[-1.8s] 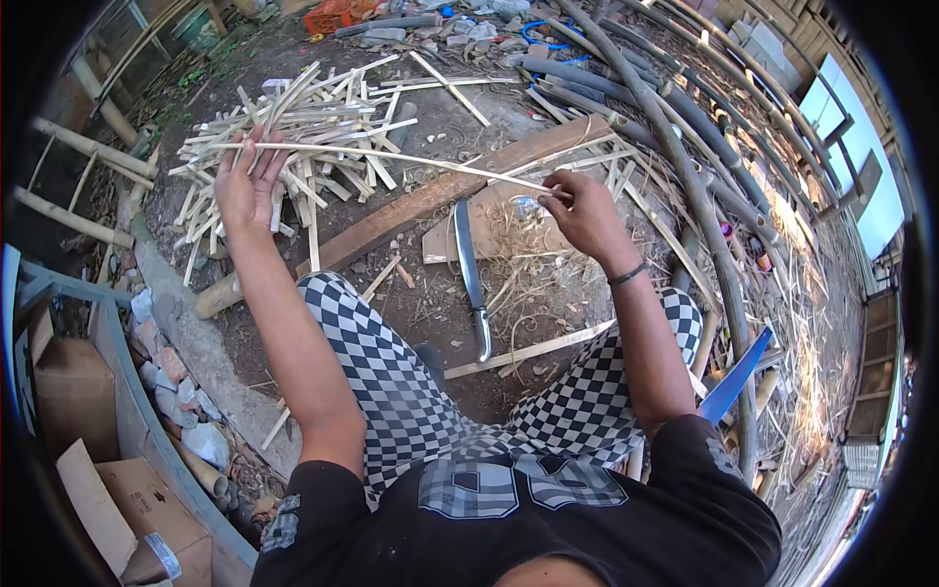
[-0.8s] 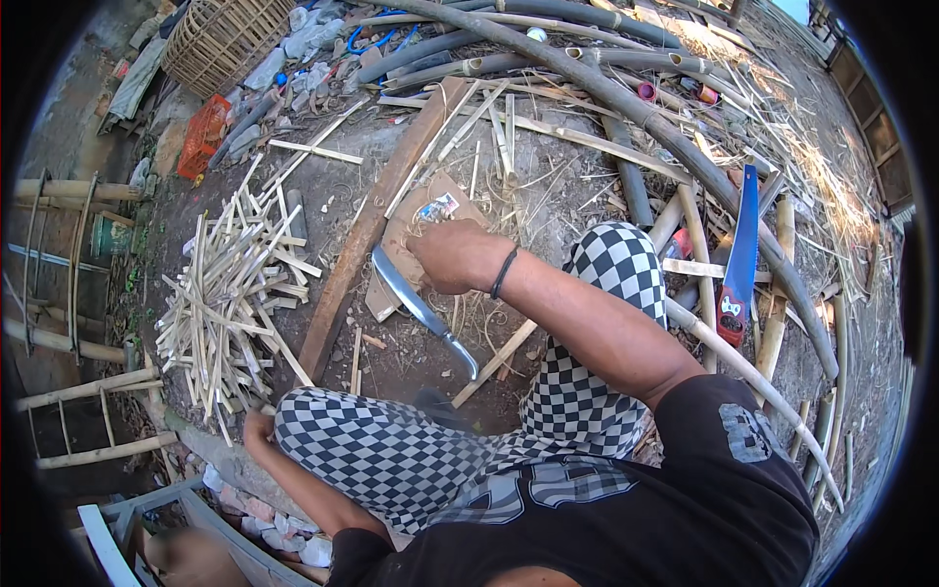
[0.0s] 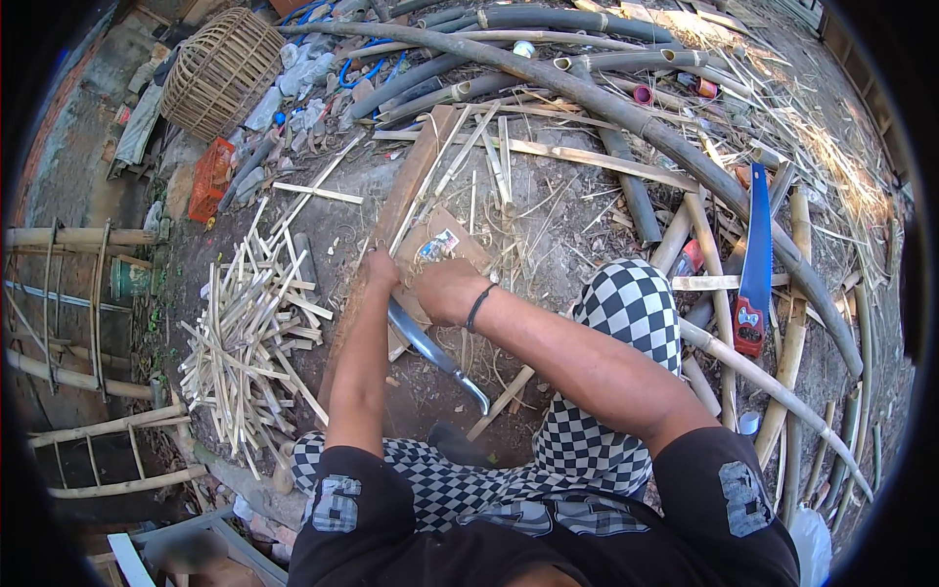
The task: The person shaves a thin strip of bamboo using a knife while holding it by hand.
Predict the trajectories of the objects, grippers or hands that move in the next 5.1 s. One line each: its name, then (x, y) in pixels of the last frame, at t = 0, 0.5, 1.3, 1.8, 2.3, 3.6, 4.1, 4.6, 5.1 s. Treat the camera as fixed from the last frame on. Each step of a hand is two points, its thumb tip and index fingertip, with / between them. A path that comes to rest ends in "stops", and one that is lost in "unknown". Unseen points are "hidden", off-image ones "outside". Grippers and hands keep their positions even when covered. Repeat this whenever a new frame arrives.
machete-style knife: (436, 357) (436, 357) (436, 357) (436, 357) (436, 357) (426, 334) (370, 320) (338, 339) (336, 332)
flat bamboo strip: (427, 179) (427, 179) (431, 179) (420, 186) (297, 234) (270, 364) (280, 358) (261, 386) (255, 381)
left hand: (394, 264)/(381, 245) (393, 252)/(387, 245) (403, 262)/(392, 247) (396, 255)/(387, 247) (200, 240)/(210, 241) (207, 338)/(207, 336) (224, 331)/(224, 331) (191, 361)/(233, 367) (190, 371)/(220, 357)
right hand: (440, 302)/(437, 295) (450, 298)/(447, 292) (448, 297)/(442, 290) (439, 259)/(444, 240) (442, 271)/(438, 263) (426, 351)/(430, 342) (384, 329)/(380, 322) (356, 349)/(357, 335) (347, 344)/(351, 328)

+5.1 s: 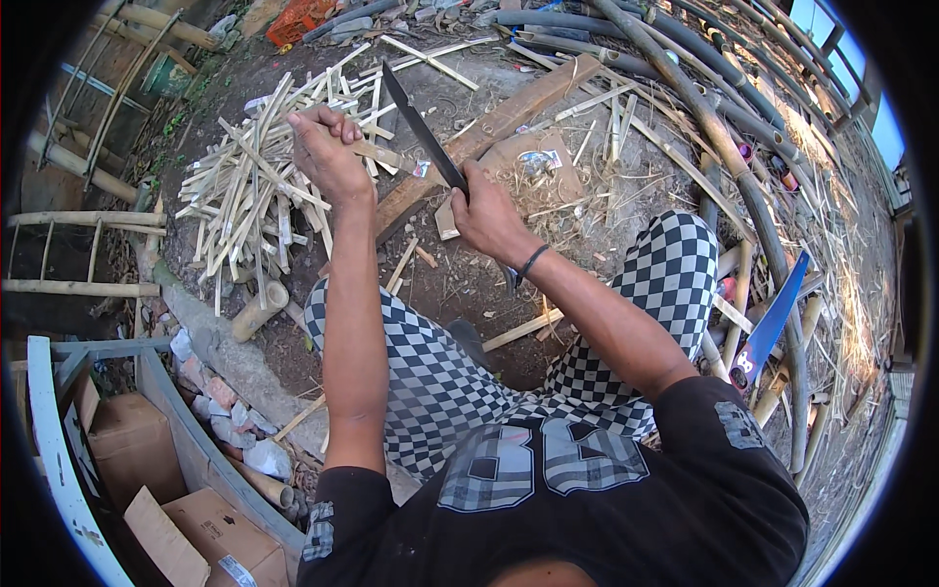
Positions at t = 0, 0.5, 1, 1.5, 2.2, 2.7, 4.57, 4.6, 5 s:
machete-style knife: (449, 172) (453, 176) (469, 171) (469, 171) (473, 171) (476, 176) stops
flat bamboo strip: (379, 154) (388, 163) (415, 162) (418, 165) (423, 163) (407, 158) (402, 165) (403, 164) (409, 170)
left hand: (284, 113)/(328, 120) (305, 119)/(333, 138) (361, 114)/(379, 144) (362, 112)/(386, 141) (366, 100)/(395, 132) (345, 101)/(374, 131) (330, 110)/(355, 134) (329, 112)/(352, 136) (326, 104)/(354, 134)
right hand: (459, 187)/(467, 175) (446, 184)/(455, 180) (452, 165)/(454, 177) (455, 171)/(455, 179) (455, 172)/(456, 176) (459, 181)/(464, 188) (467, 186)/(469, 192) stops

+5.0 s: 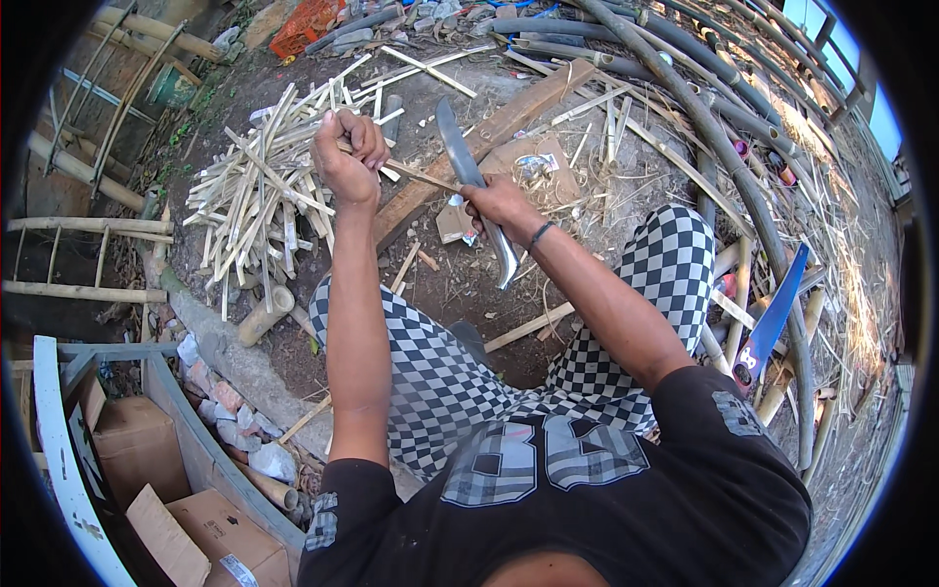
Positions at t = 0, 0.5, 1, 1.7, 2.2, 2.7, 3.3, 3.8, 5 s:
machete-style knife: (474, 182) (475, 188) (474, 195) (446, 176) (433, 166) (424, 179) (422, 183) (434, 185) (444, 199)
flat bamboo strip: (405, 170) (420, 169) (410, 166) (383, 167) (384, 174) (377, 180) (373, 179) (374, 178) (352, 182)
left hand: (326, 109)/(353, 138) (357, 102)/(378, 122) (362, 95)/(387, 119) (319, 93)/(342, 96) (320, 102)/(342, 105) (300, 127)/(322, 135) (296, 126)/(320, 133) (296, 125)/(322, 131) (279, 144)/(296, 145)
right hand: (463, 187)/(468, 197) (478, 197)/(484, 199) (477, 202)/(481, 203) (449, 185)/(460, 185) (436, 180)/(449, 180) (432, 197)/(441, 195) (443, 202)/(449, 198) (451, 203)/(454, 197) (452, 213)/(459, 206)

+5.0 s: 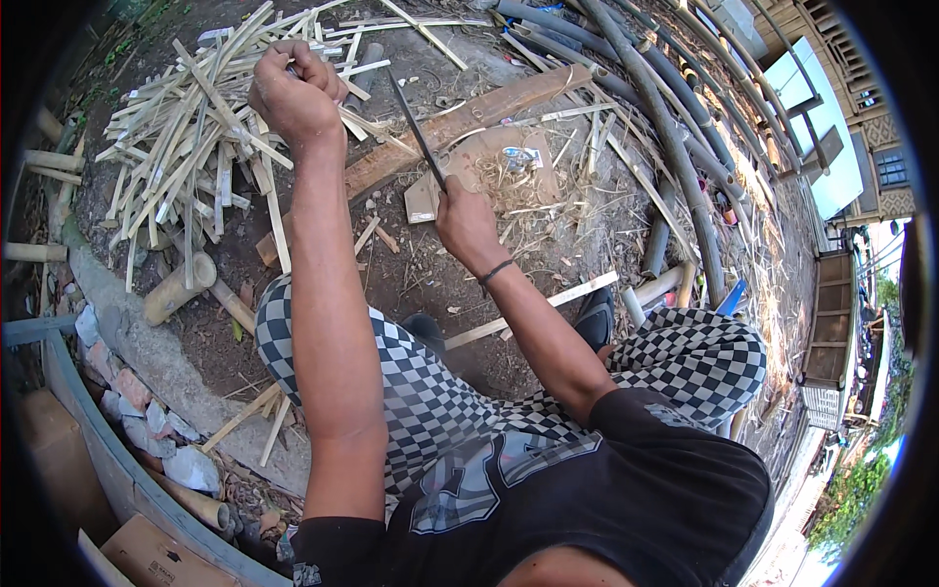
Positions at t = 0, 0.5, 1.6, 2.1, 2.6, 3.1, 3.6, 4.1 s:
machete-style knife: (436, 173) (440, 177) (478, 220) (437, 136) (417, 160) (422, 136) (451, 166) (452, 174)
flat bamboo strip: (370, 129) (381, 121) (400, 100) (406, 105) (390, 118) (398, 112) stops
left hand: (281, 48)/(308, 55) (303, 33)/(331, 41) (331, 1)/(367, 26) (330, 0)/(354, 43) (291, 24)/(309, 60) (315, 19)/(334, 57) (312, 16)/(334, 53) (325, 13)/(338, 55)
right hand: (443, 192)/(451, 185) (448, 211)/(455, 198) (477, 228)/(484, 230) (441, 159)/(447, 153) (424, 197)/(434, 182) (434, 172)/(440, 161) (451, 182)/(458, 169) (454, 185)/(462, 181)

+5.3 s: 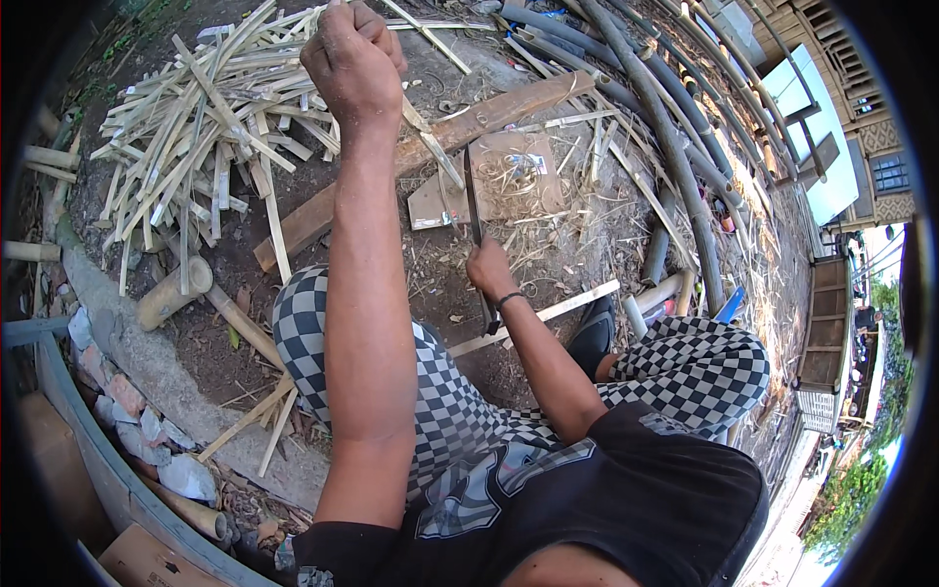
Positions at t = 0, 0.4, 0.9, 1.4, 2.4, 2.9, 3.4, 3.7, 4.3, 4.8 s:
machete-style knife: (477, 235) (481, 201) (461, 144) (439, 158) (439, 156) (428, 158) (447, 172) (453, 179) (450, 184) (434, 174)
flat bamboo strip: (418, 123) (421, 104) (416, 102) (415, 125) stops
left hand: outside/(363, 42) outside/(401, 15) (364, 0)/(374, 36) (304, 25)/(344, 59) (314, 19)/(350, 57) (298, 30)/(334, 64) (293, 24)/(329, 51) (301, 23)/(330, 54) (309, 19)/(328, 56) (320, 16)/(338, 47)
right hand: (475, 248)/(481, 244) (477, 214)/(478, 218) (456, 173)/(462, 167) (445, 190)/(454, 179) (444, 189)/(453, 174) (438, 187)/(446, 175) (450, 192)/(459, 181) (453, 197)/(462, 190) (451, 210)/(457, 203) (436, 204)/(445, 190)

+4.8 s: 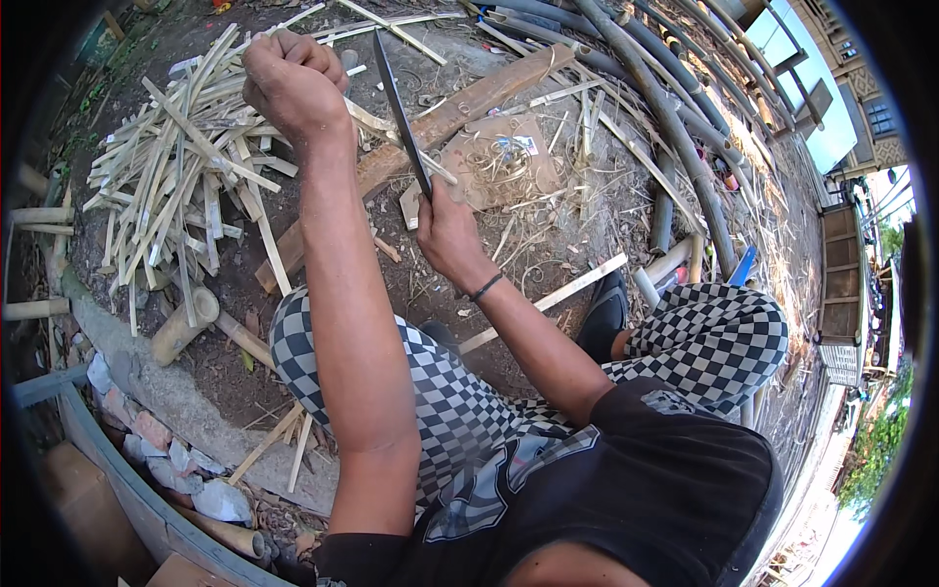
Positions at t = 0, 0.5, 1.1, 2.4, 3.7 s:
machete-style knife: (420, 170) (442, 183) (422, 162) (406, 169) (402, 162)
left hand: (265, 37)/(289, 63) (261, 36)/(289, 65) (241, 73)/(283, 85) (239, 71)/(269, 88) (236, 67)/(264, 84)
right hand: (425, 200)/(433, 185) (444, 207)/(449, 195) (428, 185)/(436, 174) (418, 198)/(425, 192) (413, 194)/(419, 184)

